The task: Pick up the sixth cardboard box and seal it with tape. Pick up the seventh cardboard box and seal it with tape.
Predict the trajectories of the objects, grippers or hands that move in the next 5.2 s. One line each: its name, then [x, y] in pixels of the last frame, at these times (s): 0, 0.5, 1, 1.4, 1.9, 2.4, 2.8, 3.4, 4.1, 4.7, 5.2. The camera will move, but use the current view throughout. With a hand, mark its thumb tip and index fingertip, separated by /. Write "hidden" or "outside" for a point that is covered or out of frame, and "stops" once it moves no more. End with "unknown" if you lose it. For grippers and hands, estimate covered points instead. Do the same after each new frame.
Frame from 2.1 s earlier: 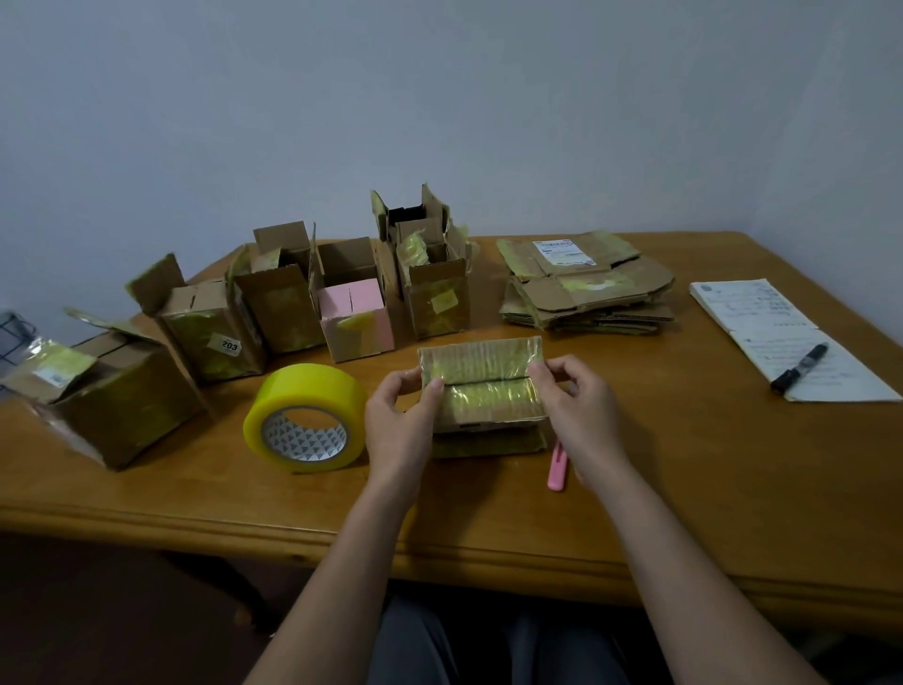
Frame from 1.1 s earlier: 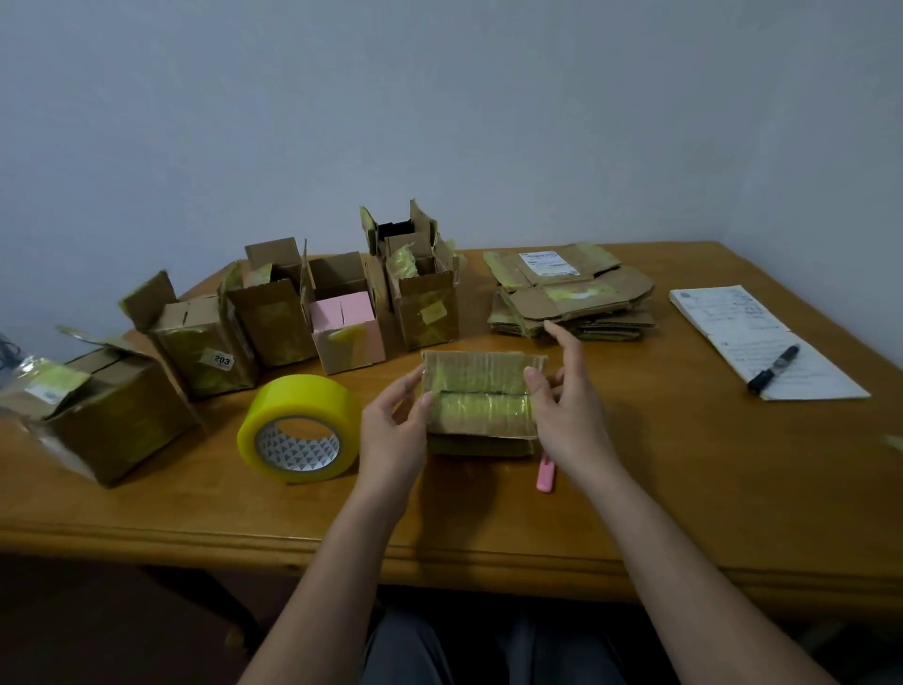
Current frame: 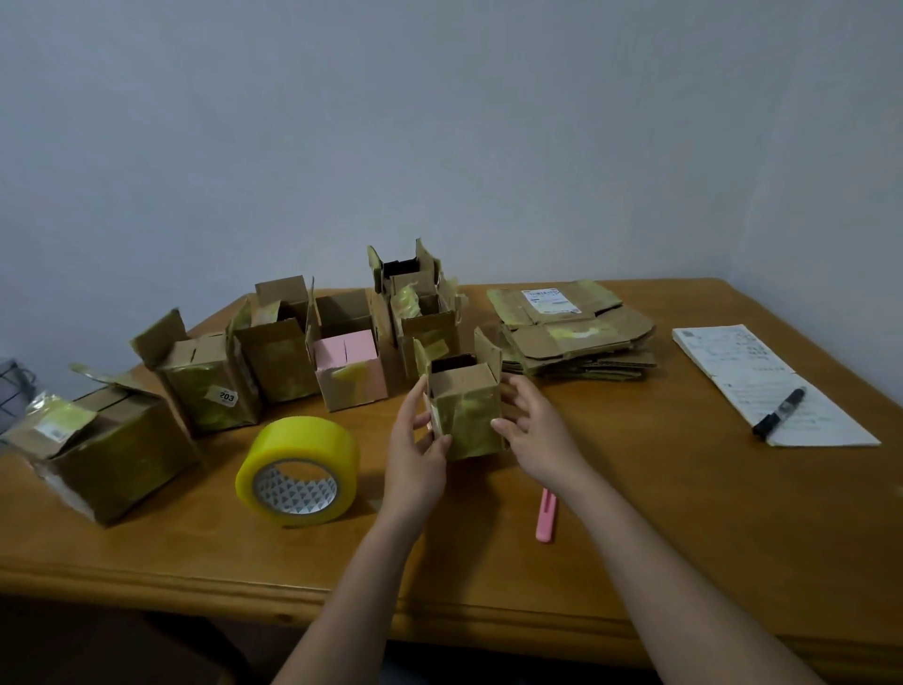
small cardboard box: [464, 405] [450, 372] [447, 345] stops
larger cardboard box with white shipping label: [569, 319] [569, 319] [569, 319] [569, 319] [571, 317] [572, 316] [586, 326] [604, 327] [592, 328] [471, 417] [452, 432]
left hand: [442, 437]/[422, 375] [422, 412]/[416, 355] [416, 390]/[392, 346] [504, 387]/[507, 374] [563, 365]/[563, 345] [547, 362]/[557, 349] [568, 371]/[577, 360] [551, 352]/[555, 346] [492, 315]/[491, 308] [406, 437]/[377, 401] [414, 403]/[351, 336]
right hand: [491, 418]/[491, 370] [476, 396]/[476, 351] [470, 381]/[464, 341] [592, 374]/[590, 358] [630, 384]/[632, 366] [629, 388]/[628, 372] [632, 349]/[634, 366] [680, 351]/[682, 358] [731, 290]/[737, 291] [540, 364]/[537, 333] [540, 395]/[521, 330]

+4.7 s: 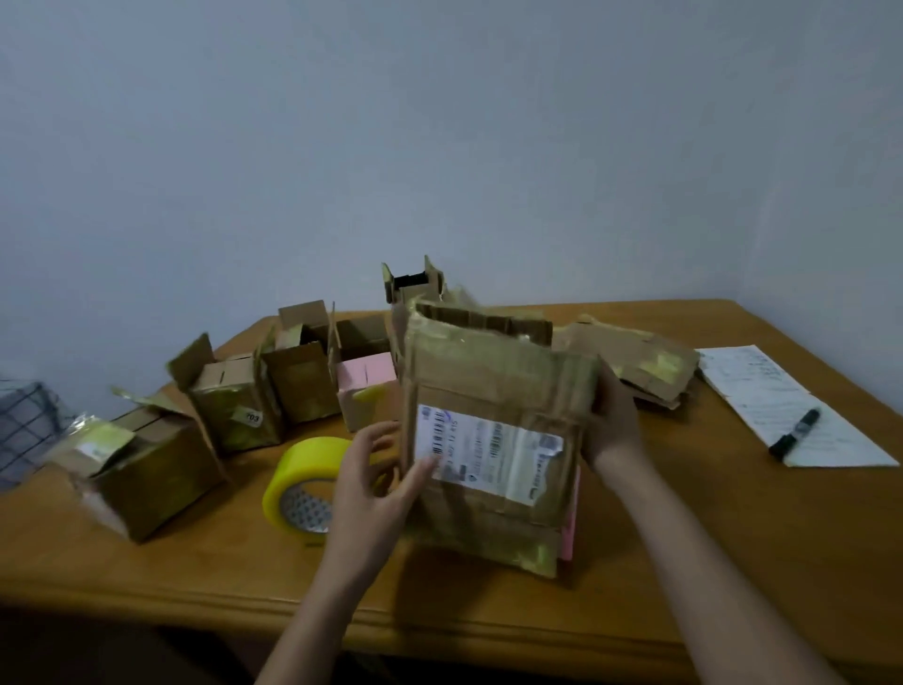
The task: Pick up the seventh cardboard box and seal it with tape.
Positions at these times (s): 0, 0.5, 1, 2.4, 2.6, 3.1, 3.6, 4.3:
larger cardboard box with white shipping label: [491, 438] [475, 453] [499, 457] [478, 495] [481, 493] [488, 476] [487, 475] [475, 483]
left hand: [431, 456]/[403, 422] [439, 424]/[381, 361] [434, 412]/[423, 395] [407, 460]/[381, 441] [419, 451]/[384, 372] [385, 379]/[398, 339] [338, 321]/[418, 356] [347, 310]/[425, 331]
right hand: [556, 386]/[553, 356] [562, 417]/[541, 354] [550, 395]/[534, 393] [565, 412]/[556, 385] [566, 409]/[557, 381] [577, 405]/[569, 391] [581, 405]/[571, 392] [561, 409]/[551, 399]

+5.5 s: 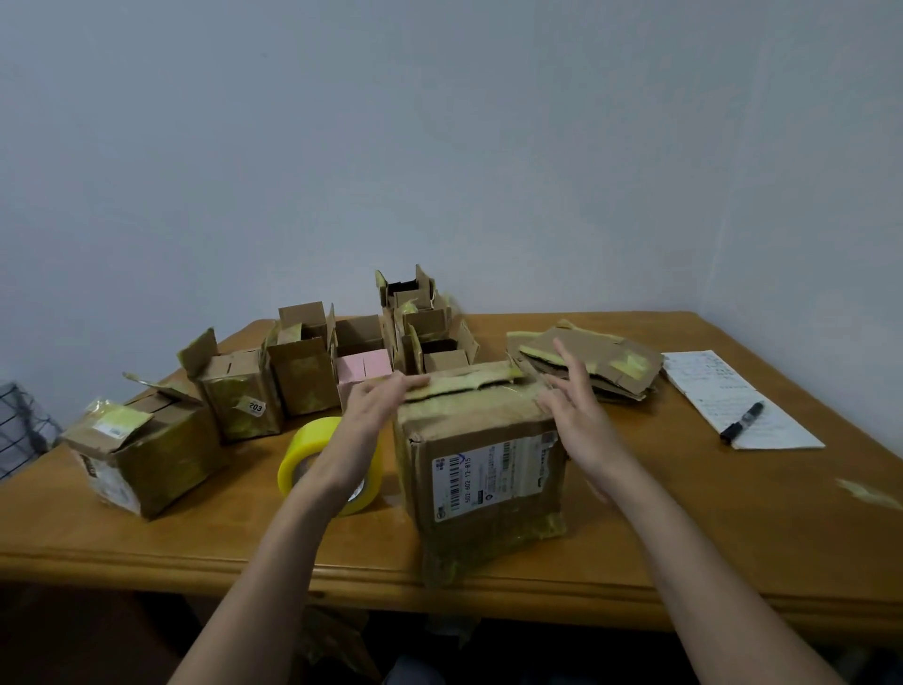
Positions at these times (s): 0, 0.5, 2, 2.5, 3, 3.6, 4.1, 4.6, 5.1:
larger cardboard box with white shipping label: [480, 463] [469, 456] [498, 477] [489, 474] stops
left hand: [412, 381]/[434, 369] [395, 396]/[414, 382] [437, 418]/[451, 396] [417, 422]/[441, 403] [418, 424]/[442, 406] [419, 420]/[442, 406] [420, 420]/[443, 405] [420, 420]/[442, 406] [427, 421]/[431, 396]
right hand: [535, 377]/[547, 336] [533, 384]/[513, 360] [546, 412]/[546, 389] [540, 416]/[546, 380] [525, 415]/[493, 389] [531, 412]/[500, 388] [534, 409]/[519, 396] [534, 410]/[525, 396] [535, 407]/[527, 386]

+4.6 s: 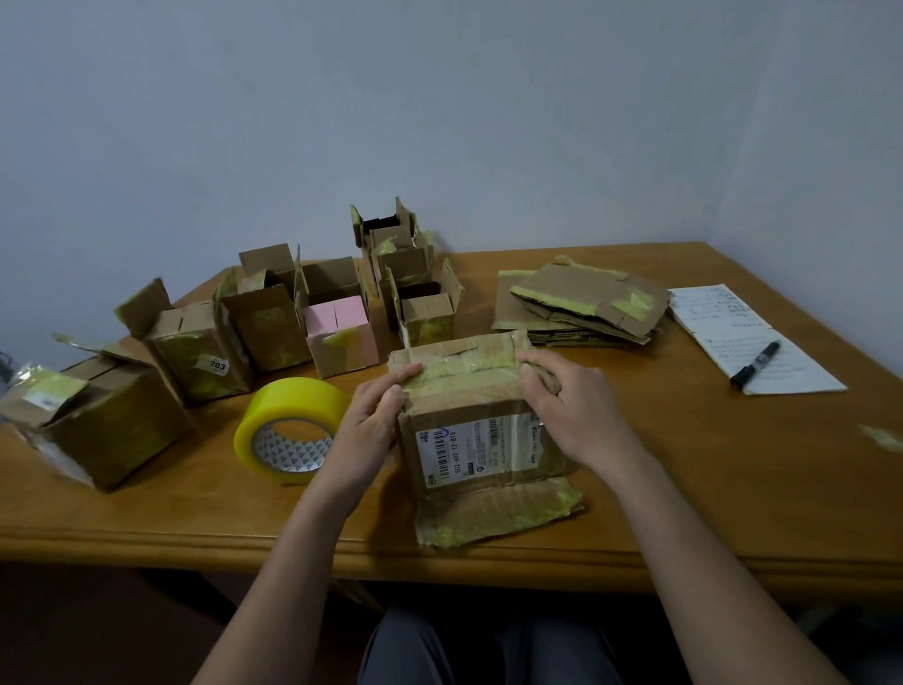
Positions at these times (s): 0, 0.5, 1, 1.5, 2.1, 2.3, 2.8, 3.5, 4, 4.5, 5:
larger cardboard box with white shipping label: [474, 431] [476, 427] [476, 421] [478, 414] [477, 414] [481, 417] [477, 422] [489, 397] stops
yellow tape roll: [292, 431] [292, 431] [292, 431] [292, 431] [292, 431] [292, 431] [292, 431] [307, 427] [272, 420] stops
left hand: [392, 379]/[418, 361] [398, 381]/[405, 350] [409, 391]/[411, 347] [411, 390]/[412, 344] [418, 385]/[414, 345] [413, 384]/[410, 348] [266, 388]/[254, 358] [278, 450]/[264, 408] [245, 450]/[249, 424] stops
right hand: [523, 363]/[513, 347] [523, 360]/[516, 335] [520, 367]/[521, 345] [529, 368]/[527, 345] [527, 368]/[527, 349] [525, 365]/[524, 338] [476, 342]/[480, 298] [383, 450]/[377, 417] [358, 453]/[342, 441] [352, 465]/[340, 455] [358, 466]/[340, 453]

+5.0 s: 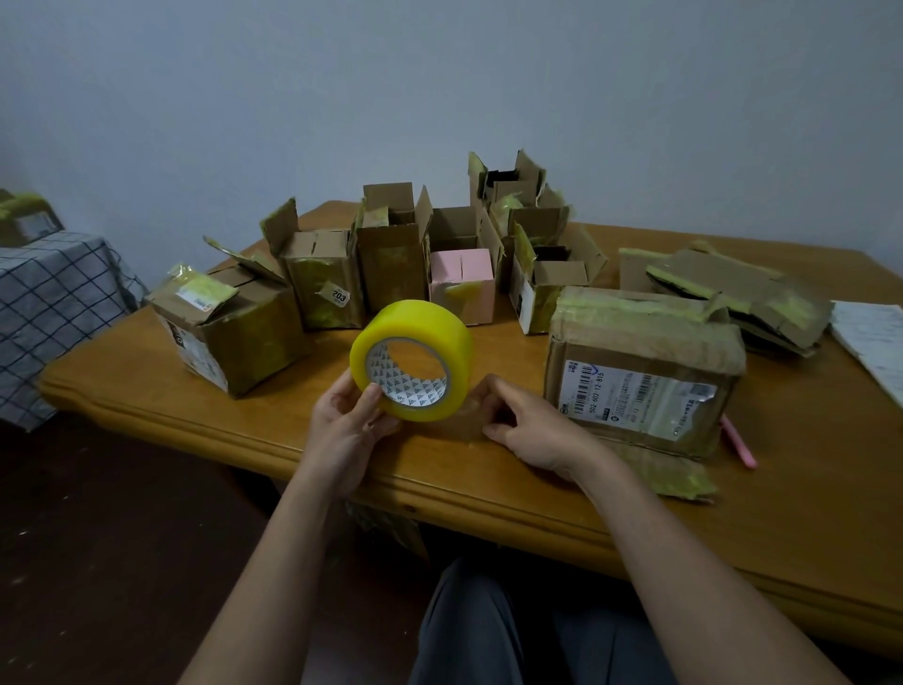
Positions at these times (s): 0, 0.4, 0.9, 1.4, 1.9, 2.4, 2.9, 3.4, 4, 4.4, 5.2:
larger cardboard box with white shipping label: [643, 377] [643, 377] [643, 377] [643, 377] [643, 377] [643, 377] [643, 377] [643, 377] [643, 377] [655, 388] [661, 389]
yellow tape roll: [411, 362] [407, 364] [385, 291] [558, 227] [654, 236] [612, 228] [659, 260] [673, 267] [677, 263] [693, 271] [689, 279]
left hand: [381, 386]/[382, 360] [376, 388]/[378, 357] [353, 328]/[354, 298] [515, 262]/[510, 220] [612, 252]/[598, 206] [583, 246]/[568, 209] [613, 263]/[607, 218] [625, 267]/[642, 219] [631, 269]/[645, 226] [646, 278]/[662, 236] [646, 284]/[654, 243]
right hand: [481, 425]/[467, 408] [478, 424]/[465, 407] [501, 356]/[484, 313] [683, 305]/[684, 279] [753, 306]/[769, 281] [713, 282]/[717, 262] [733, 321]/[744, 300] [741, 326]/[764, 300] [750, 338]/[768, 314] [756, 354]/[769, 334] [760, 364]/[755, 335]

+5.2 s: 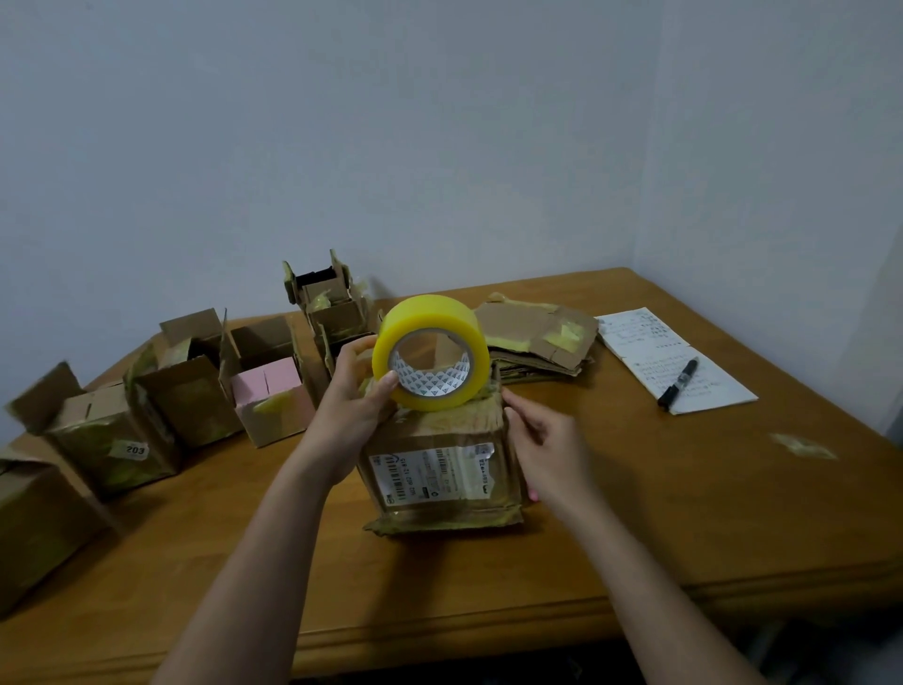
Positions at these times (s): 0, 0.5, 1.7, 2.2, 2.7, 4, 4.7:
larger cardboard box with white shipping label: [437, 455] [418, 455] [378, 464] [388, 461] [392, 453] [412, 440] [414, 437]
yellow tape roll: [430, 353] [397, 340] [307, 377] [313, 378] [289, 390] [281, 502] [248, 541]
left hand: [394, 368]/[387, 333] [357, 356]/[350, 324] [262, 404]/[241, 361] [262, 402]/[242, 353] [254, 408]/[223, 360] [241, 450]/[240, 449] [302, 452]/[287, 460]
right hand: [506, 408]/[502, 382] [489, 450]/[487, 452] [379, 450]/[413, 362] [378, 462]/[399, 376] [344, 474]/[358, 392] [337, 467]/[344, 424] [359, 455]/[342, 422]

